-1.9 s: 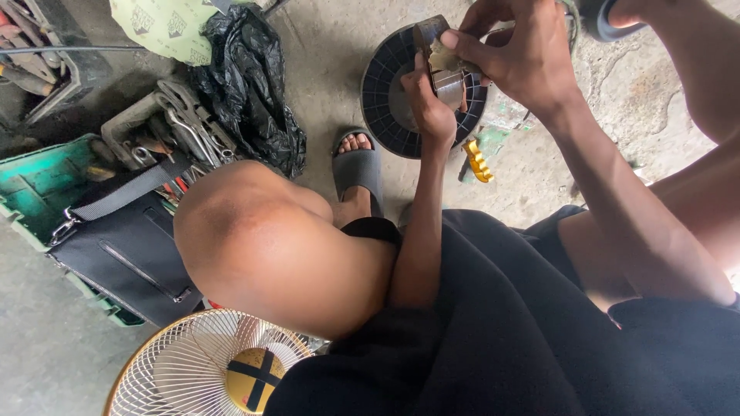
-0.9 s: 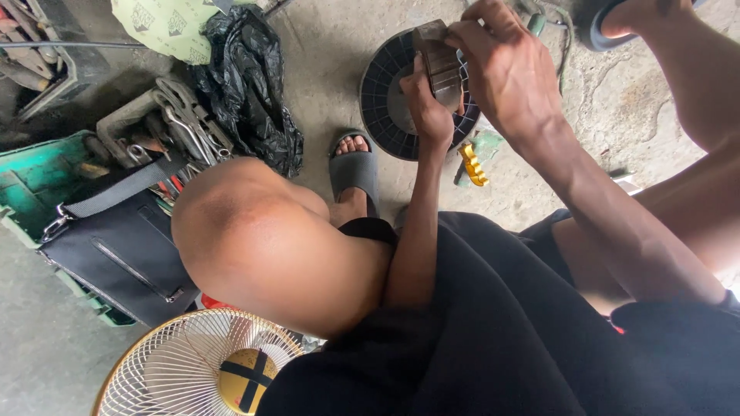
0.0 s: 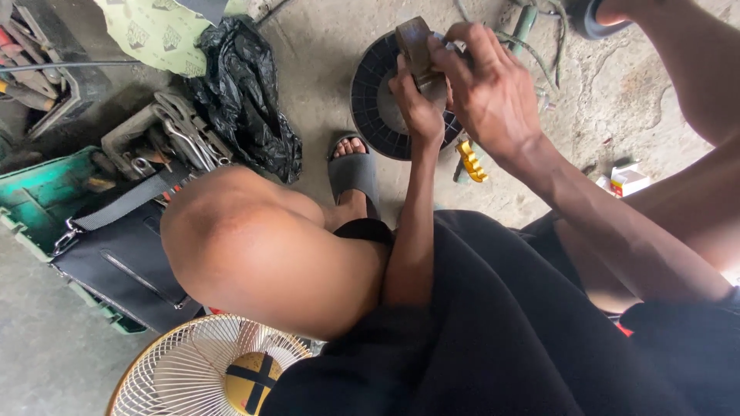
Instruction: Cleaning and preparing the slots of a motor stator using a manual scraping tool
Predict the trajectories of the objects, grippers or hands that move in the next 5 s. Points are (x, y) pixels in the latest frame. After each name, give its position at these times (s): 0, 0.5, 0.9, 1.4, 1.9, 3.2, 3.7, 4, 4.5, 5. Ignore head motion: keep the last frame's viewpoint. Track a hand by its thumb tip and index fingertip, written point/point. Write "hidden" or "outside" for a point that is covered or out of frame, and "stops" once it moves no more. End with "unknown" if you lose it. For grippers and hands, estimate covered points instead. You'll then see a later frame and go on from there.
round metal motor stator: (419, 53) (420, 59) (419, 57) (427, 67) (425, 61) (426, 58) (423, 57) (420, 57) (426, 54) (429, 60)
small strip of sandpaper: (442, 51) (454, 34) (427, 66) (426, 68) (423, 67) (416, 69) (418, 65) (412, 65) (425, 63) (436, 65)
left hand: (442, 83)/(403, 57) (420, 77)/(401, 54) (431, 82)/(405, 60) (433, 86)/(414, 66) (429, 84)/(411, 61) (426, 84)/(416, 64) (423, 84)/(416, 66) (416, 80)/(415, 66) (421, 79)/(419, 64) (426, 81)/(411, 54)
right hand: (444, 62)/(436, 48) (446, 43)/(457, 32) (428, 89)/(427, 57) (445, 60)/(436, 65) (445, 57)/(436, 64) (450, 60)/(430, 62) (452, 60)/(432, 62) (449, 61)/(427, 64) (453, 55)/(435, 55) (461, 57)/(446, 53)

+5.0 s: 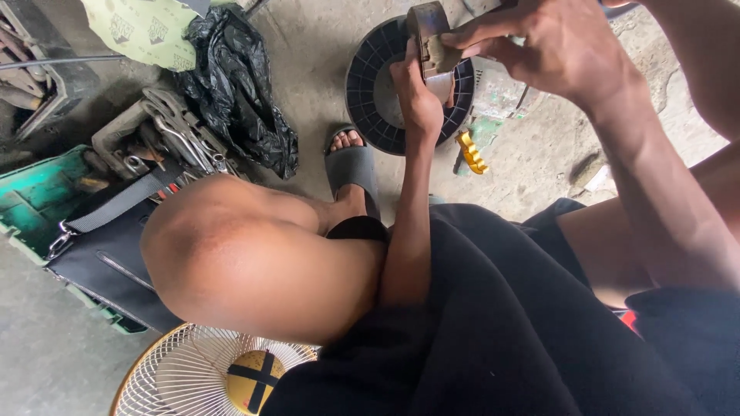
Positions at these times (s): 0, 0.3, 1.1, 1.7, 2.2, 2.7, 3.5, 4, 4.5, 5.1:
round metal motor stator: (432, 46) (433, 50) (419, 38) (408, 27) (403, 21) (411, 31) (423, 36) (432, 40) (435, 43) (433, 34)
small strip of sandpaper: (441, 54) (440, 57) (428, 47) (423, 33) (411, 29) (421, 31) (436, 38) (469, 26) (468, 55) (452, 80)
left hand: (429, 68)/(414, 40) (432, 70)/(414, 43) (421, 65)/(405, 39) (397, 39)/(406, 42) (408, 36)/(402, 20) (407, 44)/(411, 36) (417, 52)/(417, 39) (432, 53)/(427, 31) (439, 62)/(418, 34) (443, 62)/(418, 33)
right hand: (468, 45)/(452, 41) (459, 51)/(452, 46) (466, 35)/(436, 38) (438, 26)/(428, 24) (437, 22)/(429, 33) (439, 40)/(428, 40) (459, 36)/(454, 34) (477, 30)/(471, 12) (466, 41)/(474, 26) (434, 45)/(471, 37)

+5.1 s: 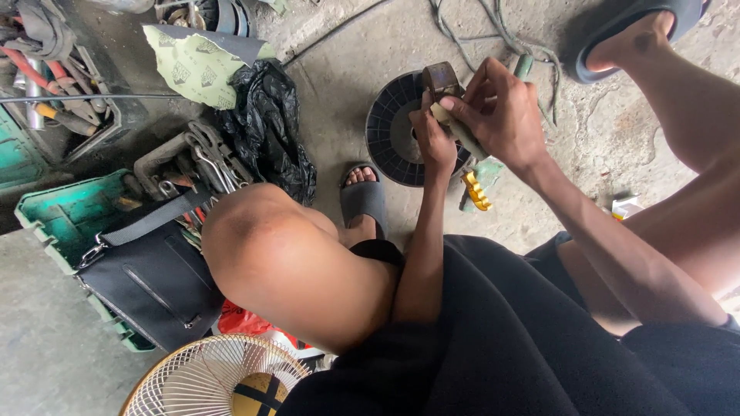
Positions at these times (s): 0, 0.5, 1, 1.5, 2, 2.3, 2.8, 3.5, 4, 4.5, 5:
small strip of sandpaper: (458, 128) (449, 107) (448, 103) (453, 105) (450, 102) (451, 90) (453, 85) (455, 98) (448, 107) (445, 112) (450, 88)
left hand: (449, 115)/(429, 91) (447, 116)/(430, 94) (436, 113)/(430, 94) (432, 109)/(441, 92) (436, 106)/(442, 86) (436, 102)/(439, 82) (441, 109)/(428, 87) (432, 108)/(435, 94) (440, 103)/(430, 83) (446, 109)/(430, 91) (444, 111)/(428, 88)
right hand: (443, 100)/(474, 95) (443, 83)/(471, 81) (445, 81)/(472, 80) (452, 87)/(478, 86) (453, 88)/(477, 86) (454, 80)/(474, 83) (456, 83)/(475, 77) (449, 88)/(473, 85) (442, 88)/(473, 86) (439, 102)/(462, 97) (446, 74)/(474, 77)

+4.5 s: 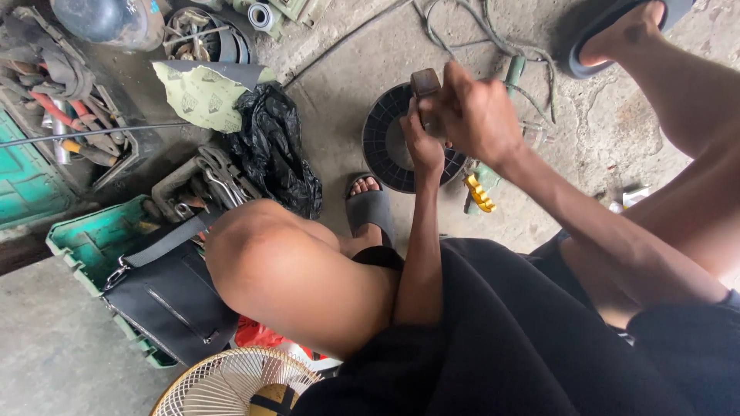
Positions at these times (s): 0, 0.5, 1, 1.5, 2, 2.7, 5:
round metal motor stator: (428, 97) (426, 101) (422, 97) (420, 88) (417, 100) (407, 102) (419, 114)
small strip of sandpaper: (431, 118) (432, 95) (428, 120) (428, 121) (466, 80) (462, 99) (470, 86)
left hand: (437, 115)/(420, 99) (436, 117)/(418, 96) (415, 115)/(415, 98) (420, 112)/(420, 96) (416, 114)/(402, 94) (378, 95)/(417, 105) (425, 139)/(413, 131)
right hand: (424, 108)/(446, 102) (428, 82)/(454, 83) (421, 102)/(447, 97) (416, 107)/(441, 99) (453, 60)/(480, 55) (446, 79)/(462, 62) (459, 70)/(484, 53)

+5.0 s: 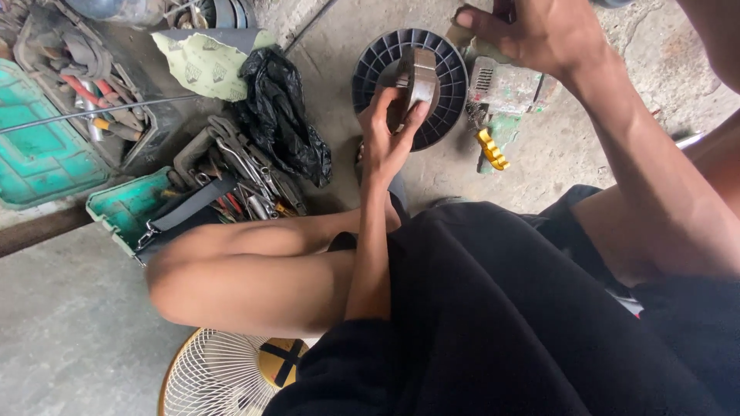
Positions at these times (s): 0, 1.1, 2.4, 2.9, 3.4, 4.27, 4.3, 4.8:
round metal motor stator: (417, 80) (430, 95) (438, 105) (432, 97) (405, 95) (403, 87) (403, 87) (410, 88)
small strip of sandpaper: (476, 42) (467, 48) (485, 38) (497, 35) (519, 38) (478, 2) stops
yellow-handled wire brush: (488, 146) (488, 146) (488, 146) (488, 146) (488, 146) (478, 90) (479, 88) (503, 52)
left hand: (426, 108)/(413, 99) (458, 103)/(438, 92) (475, 108)/(450, 108) (455, 100)/(421, 74) (411, 86)/(405, 77) (408, 73)/(403, 88) (406, 71)/(402, 86) (446, 111)/(423, 105)
right hand: (464, 24)/(491, 0) (476, 42)/(487, 7) (496, 29)/(501, 9) (502, 24)/(512, 13) (501, 43)/(536, 26) (488, 108)/(492, 123) (489, 107)/(495, 121) (503, 83)/(511, 100)

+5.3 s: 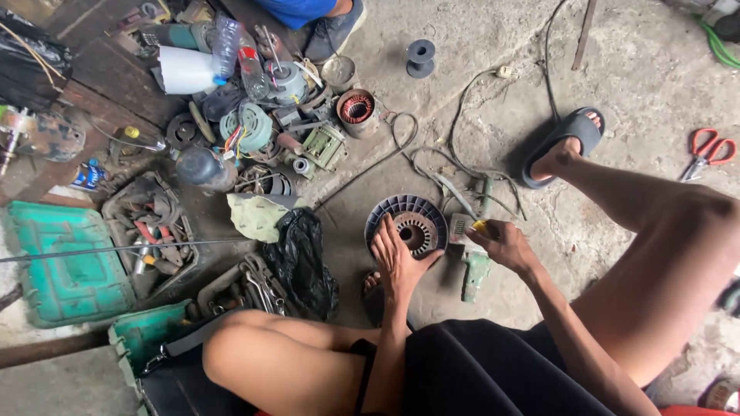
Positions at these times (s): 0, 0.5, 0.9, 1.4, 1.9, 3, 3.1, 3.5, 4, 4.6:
round metal motor stator: (409, 235) (422, 238) (423, 244) (419, 244) (418, 243) (413, 236) (414, 247) stops
yellow-handled wire brush: (467, 209) (463, 274) (453, 283) (421, 237) (432, 248) (389, 218) (390, 216) (395, 223) (399, 216) (385, 229)
left hand: (444, 255)/(392, 219) (439, 238)/(408, 219) (417, 227)/(411, 226) (411, 228)/(407, 225) (409, 228)/(404, 226) (400, 232)/(399, 229) stops
right hand: (469, 236)/(483, 244) (473, 261)/(487, 268) (474, 284)/(490, 295) (458, 270)/(470, 273) (475, 292)/(488, 296) (448, 261)/(460, 264) (444, 250)/(456, 254) (447, 265)/(460, 267) (451, 248)/(463, 253) (454, 268)/(468, 270)

